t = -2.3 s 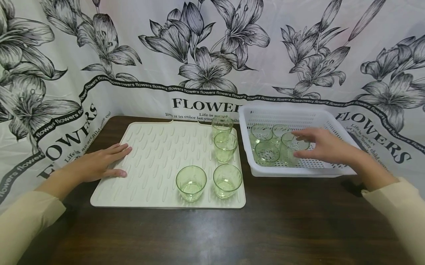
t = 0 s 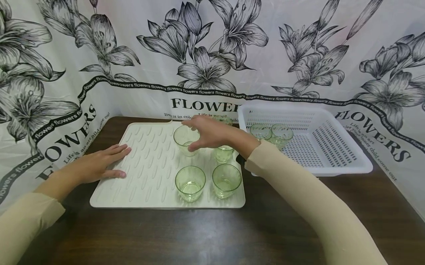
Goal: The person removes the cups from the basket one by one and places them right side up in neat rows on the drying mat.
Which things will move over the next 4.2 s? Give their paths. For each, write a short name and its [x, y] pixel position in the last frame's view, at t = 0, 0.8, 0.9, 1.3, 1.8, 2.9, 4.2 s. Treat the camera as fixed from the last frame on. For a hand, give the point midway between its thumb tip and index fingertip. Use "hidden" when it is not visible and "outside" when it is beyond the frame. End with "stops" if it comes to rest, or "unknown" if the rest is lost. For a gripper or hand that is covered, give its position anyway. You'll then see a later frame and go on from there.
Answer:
green glass cup: [282, 136] [282, 136] [282, 136] [282, 136] hidden [280, 135] [286, 126]
right hand: [180, 136] [179, 141] [179, 141] [180, 135] [223, 114] [277, 127] [283, 122]

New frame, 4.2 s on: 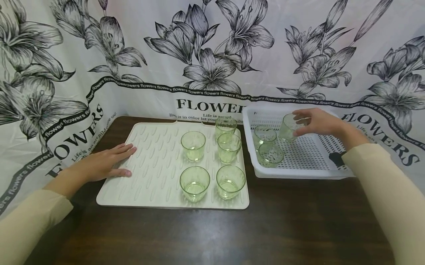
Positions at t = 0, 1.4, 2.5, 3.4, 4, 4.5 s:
green glass cup: [291, 127] [240, 107] [203, 116] [197, 122] [196, 124] [196, 125]
right hand: [288, 124] [236, 100] [196, 110] [192, 117] [191, 119] [195, 113]

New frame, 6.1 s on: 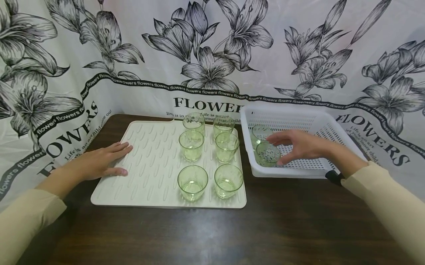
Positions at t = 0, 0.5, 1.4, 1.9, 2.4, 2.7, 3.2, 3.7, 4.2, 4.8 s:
green glass cup: [268, 154] [269, 154] [276, 149] [273, 139] [257, 129] [235, 129] [190, 137] [160, 162] [152, 178] [153, 181]
right hand: [269, 153] [266, 155] [274, 148] [272, 135] [255, 124] [234, 124] [187, 132] [156, 157] [147, 174] [147, 176]

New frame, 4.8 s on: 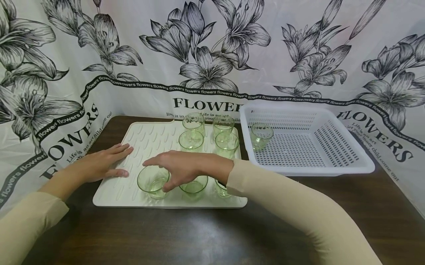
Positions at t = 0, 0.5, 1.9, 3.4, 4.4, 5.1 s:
green glass cup: [261, 135] hidden [260, 135] [264, 118] [194, 116] [162, 131]
right hand: [147, 177] [173, 129] [258, 129] [262, 113] [191, 110] [157, 125]

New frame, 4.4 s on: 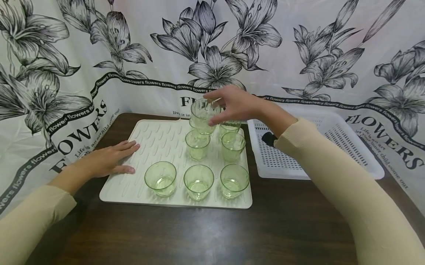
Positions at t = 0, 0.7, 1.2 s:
green glass cup: [205, 116] [172, 129] hidden
right hand: [200, 110] [165, 123] unknown

